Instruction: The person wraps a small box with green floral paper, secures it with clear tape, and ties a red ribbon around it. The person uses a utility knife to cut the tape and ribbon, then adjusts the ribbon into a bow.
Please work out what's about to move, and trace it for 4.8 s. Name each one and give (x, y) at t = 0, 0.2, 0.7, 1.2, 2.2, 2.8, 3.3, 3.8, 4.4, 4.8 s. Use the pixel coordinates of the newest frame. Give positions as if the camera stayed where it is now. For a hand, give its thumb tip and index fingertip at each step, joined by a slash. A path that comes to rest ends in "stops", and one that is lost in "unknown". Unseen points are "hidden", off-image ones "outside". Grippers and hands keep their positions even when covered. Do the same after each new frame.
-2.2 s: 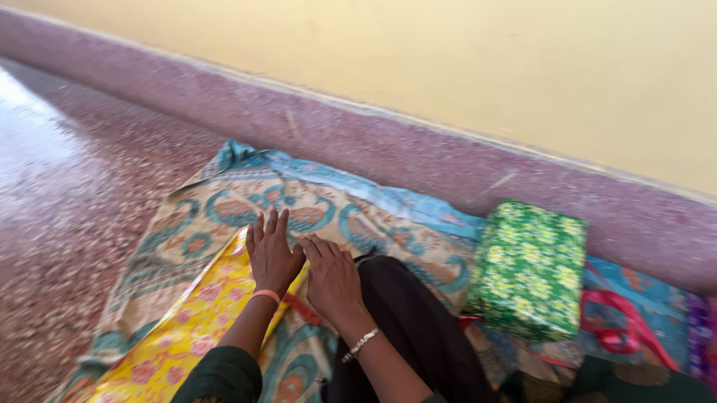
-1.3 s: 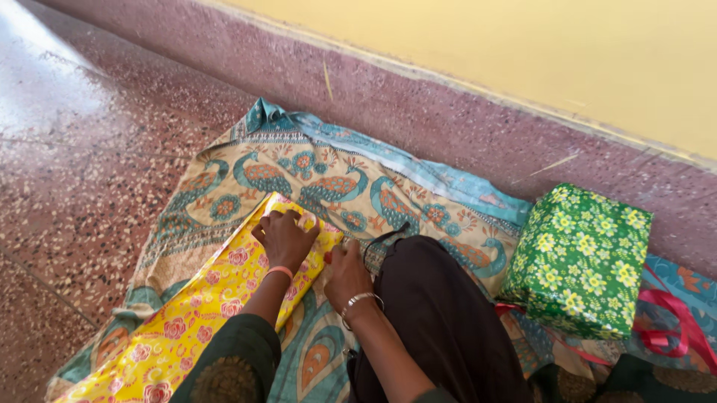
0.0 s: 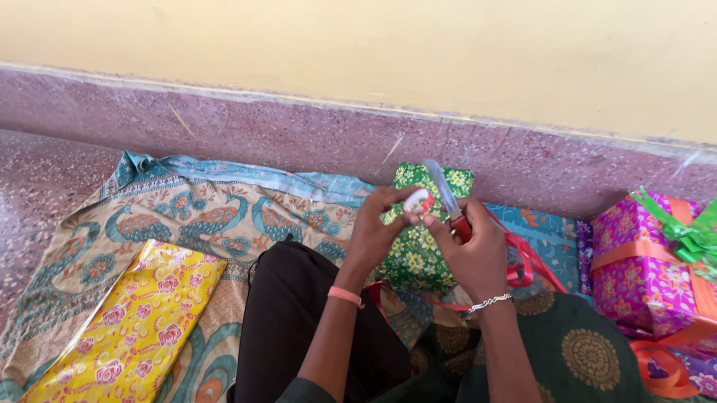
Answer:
small roll of clear tape with red and white core: (419, 203) (432, 214) (430, 213) (436, 210) (424, 213) (433, 218) (439, 225) (417, 223) (419, 222) (425, 226)
knife with red handle: (451, 205) (456, 210) (449, 211) (456, 206) (453, 212) (468, 205) (481, 205) (471, 205) (473, 202) (462, 208)
left hand: (421, 219)/(418, 190) (434, 232)/(431, 201) (436, 230)/(429, 200) (439, 227)/(435, 198) (429, 221)/(426, 203) (437, 232)/(431, 208) (430, 227)/(438, 220) (408, 197)/(416, 220) (416, 199)/(423, 230) (425, 197)/(430, 233)
right hand: (428, 218)/(447, 219) (426, 223)/(451, 227) (433, 216)/(454, 224) (440, 213)/(458, 221) (456, 217)/(459, 237) (449, 218)/(462, 224) (459, 217)/(460, 218) (439, 237)/(449, 209) (458, 213)/(455, 208) (447, 222)/(447, 223)

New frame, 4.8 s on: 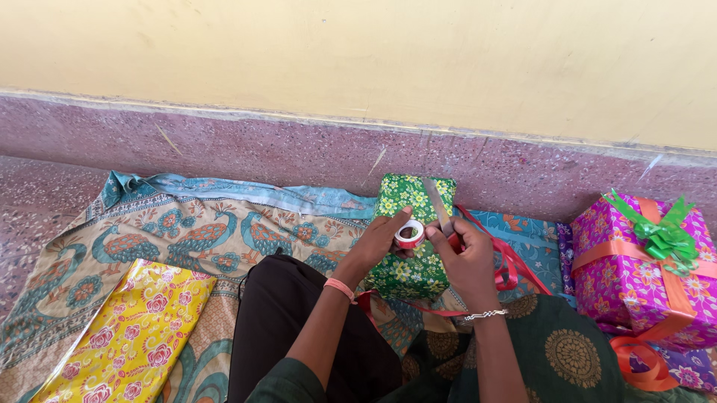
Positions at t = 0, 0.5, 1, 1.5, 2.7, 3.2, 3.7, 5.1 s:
small roll of clear tape with red and white core: (409, 234) (417, 226) (425, 222) (424, 222) (423, 227) (422, 222) stops
knife with red handle: (443, 215) (451, 212) (465, 215) (442, 219) (406, 229) (426, 223) (447, 217) (459, 224)
left hand: (408, 206)/(415, 240) (422, 234)/(427, 212) (426, 229)/(433, 206) (421, 230)/(429, 206) (407, 191)/(430, 225) (411, 191)/(422, 213) (406, 189)/(429, 224) (408, 191)/(430, 222)
right hand: (429, 229)/(430, 230) (443, 225)/(441, 230) (442, 228)/(454, 234) (425, 227)/(444, 244) (419, 230)/(423, 265) (385, 245)/(396, 273) (414, 236)/(449, 239) (437, 223)/(451, 236)

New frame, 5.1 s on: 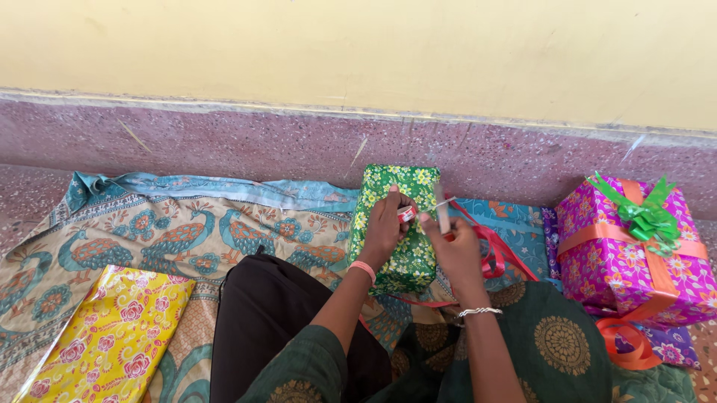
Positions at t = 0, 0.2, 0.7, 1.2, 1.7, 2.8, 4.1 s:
knife with red handle: (444, 216) (426, 215) (390, 218) (384, 221) (430, 207) (464, 242) (520, 213)
left hand: (391, 185)/(414, 215) (392, 186)/(414, 213) (384, 185)/(414, 223) (404, 189)/(418, 216) (400, 189)/(415, 216) (424, 206)/(432, 204) (416, 213)/(424, 213)
right hand: (421, 216)/(436, 229) (407, 219)/(425, 239) (399, 218)/(407, 253) (393, 222)/(400, 260) (440, 213)/(434, 250) (475, 206)/(464, 248) (493, 216)/(502, 214)

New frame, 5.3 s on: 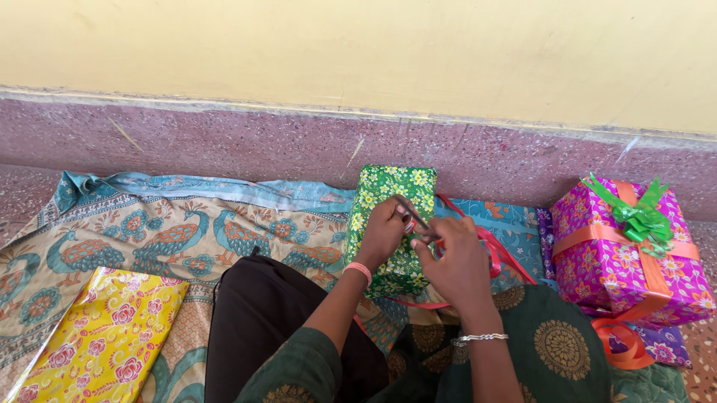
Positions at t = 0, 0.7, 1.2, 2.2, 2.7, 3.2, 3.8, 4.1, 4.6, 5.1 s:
small roll of clear tape with red and white core: (409, 223) (412, 219) (410, 213) (407, 210) (405, 206) (407, 208) (418, 213) (417, 213) (414, 217) (415, 224)
knife with red handle: (420, 222) (425, 226) (408, 228) (406, 228) (440, 239) (427, 215) (459, 209) (448, 210) (454, 210) (457, 210)
left hand: (400, 206)/(411, 212) (404, 208)/(414, 213) (402, 203)/(415, 206) (400, 201)/(398, 210) (396, 196)/(394, 210) (399, 197)/(395, 211) (410, 211)/(414, 198) (409, 209)/(409, 208) (410, 204)/(416, 207) (410, 209)/(422, 216)
right hand: (414, 243)/(424, 232) (422, 238)/(432, 234) (411, 240)/(419, 238) (409, 239)/(416, 239) (410, 231)/(423, 238) (417, 223)/(432, 205) (438, 215)/(437, 214) (423, 226)/(434, 215) (435, 223)/(438, 222) (439, 222)/(441, 223)

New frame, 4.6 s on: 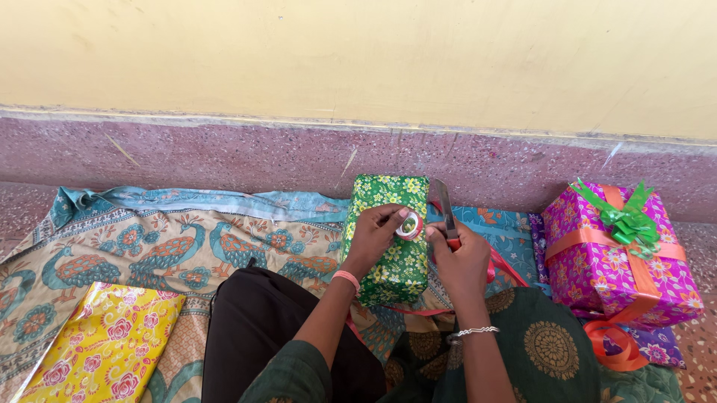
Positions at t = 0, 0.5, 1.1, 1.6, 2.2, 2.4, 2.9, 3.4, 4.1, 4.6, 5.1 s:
small roll of clear tape with red and white core: (409, 225) (410, 232) (410, 234) (429, 241) (427, 242) (422, 241) (403, 220) (404, 218) (414, 230) (415, 236) (389, 234)
knife with red handle: (448, 218) (450, 218) (464, 217) (473, 215) (467, 215) (466, 212) (478, 219) (427, 230) (442, 235) (426, 229) (395, 222)
left hand: (405, 213)/(411, 215) (405, 218)/(417, 224) (403, 211)/(420, 229) (421, 247)/(429, 232) (425, 253)/(431, 221) (428, 259)/(431, 221) (413, 222)/(420, 214) (410, 213)/(417, 212) (420, 236)/(426, 222) (415, 232)/(423, 235) (375, 200)/(403, 232)
right hand: (429, 231)/(432, 230) (433, 230)/(435, 231) (444, 227)/(444, 231) (450, 221)/(446, 225) (443, 219)/(439, 222) (440, 219)/(438, 222) (456, 222)/(458, 221) (437, 243)/(426, 241) (435, 237)/(445, 255) (427, 225)/(438, 259) (399, 225)/(402, 263)

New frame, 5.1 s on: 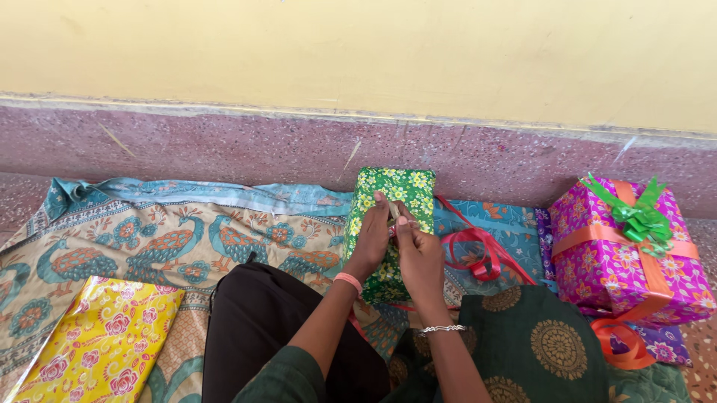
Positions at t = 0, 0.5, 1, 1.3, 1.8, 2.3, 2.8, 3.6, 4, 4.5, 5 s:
small roll of clear tape with red and white core: (392, 229) (394, 230) (405, 214) (397, 211) (384, 204) hidden hidden hidden hidden (138, 327) (138, 327)
knife with red handle: (398, 217) (376, 232) (342, 324) (402, 235) (415, 217) (252, 246) (183, 312) (210, 332) (216, 333) (192, 326) hidden
strip of clear tape: hidden hidden hidden hidden hidden hidden hidden hidden hidden (151, 285) (242, 242)
left hand: (378, 194)/(406, 227) (390, 191)/(403, 232) (403, 194)/(406, 217) (395, 200)/(400, 221) (387, 183)/(395, 195) (234, 207)/(237, 213) (158, 300)/(156, 284) (191, 295)/(204, 282) (184, 287)/(187, 286) (127, 269)/(130, 265) (240, 239)/(242, 233)
right hand: (402, 220)/(405, 259) (389, 234)/(399, 267) (378, 251)/(381, 275) (415, 224)/(402, 256) (420, 232)/(402, 229) (262, 258)/(262, 248) (191, 318)/(185, 308) (197, 303)/(182, 304) (202, 304)/(188, 306) (183, 315)/(183, 301) (254, 243)/(258, 242)

